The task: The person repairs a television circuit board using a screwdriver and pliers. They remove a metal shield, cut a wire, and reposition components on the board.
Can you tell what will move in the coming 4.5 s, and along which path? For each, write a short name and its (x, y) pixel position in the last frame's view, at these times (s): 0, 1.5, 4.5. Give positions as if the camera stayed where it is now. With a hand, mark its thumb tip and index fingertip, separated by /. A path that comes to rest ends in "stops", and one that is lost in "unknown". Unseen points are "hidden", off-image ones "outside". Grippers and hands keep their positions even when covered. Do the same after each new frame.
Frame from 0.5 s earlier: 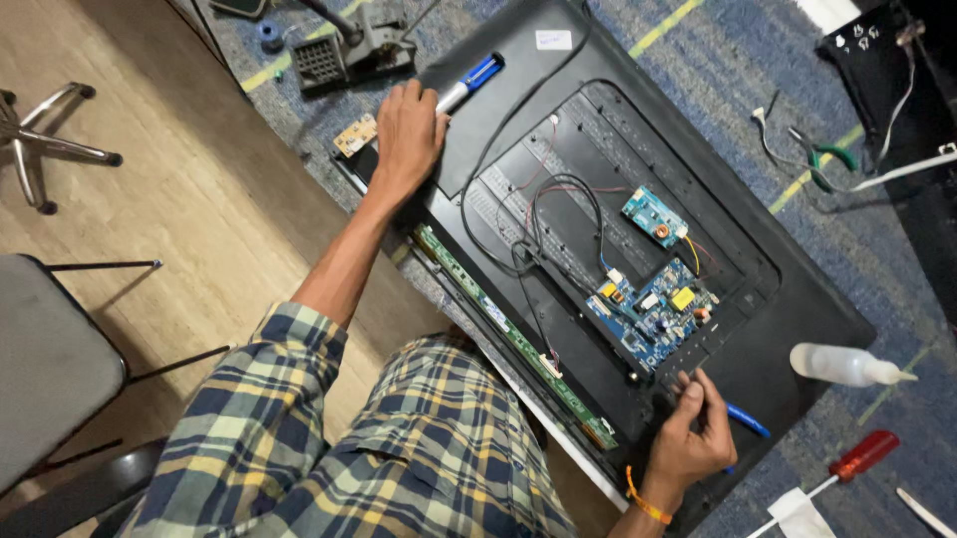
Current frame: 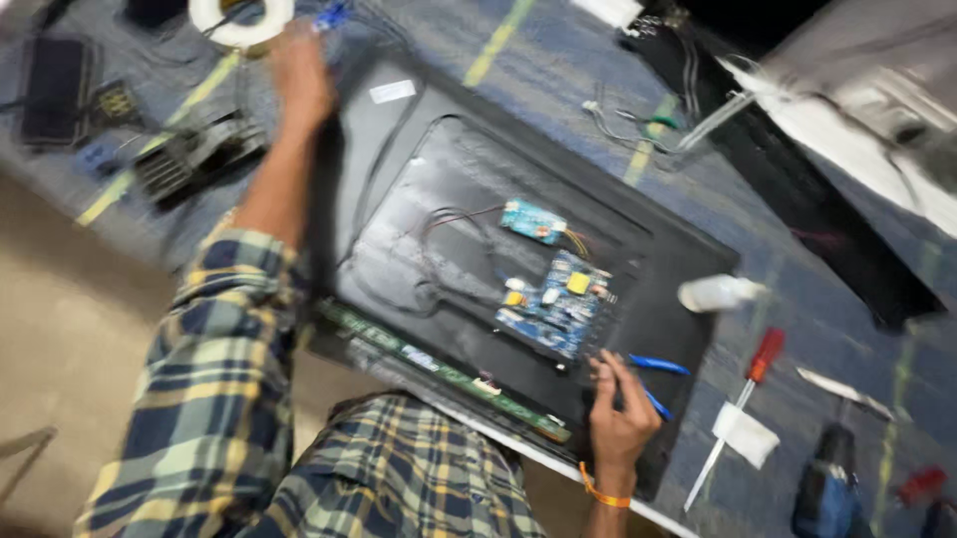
blue and silver desoldering pump: (321, 24) (340, 65) hidden
long black TV speaker panel: (785, 182) (823, 202) (516, 381)
left hand: (317, 44)/(316, 18) (432, 387)/(428, 371) (346, 293)/(355, 160)
right hand: (610, 369)/(611, 354) (836, 181)/(845, 171) (651, 409)/(639, 366)

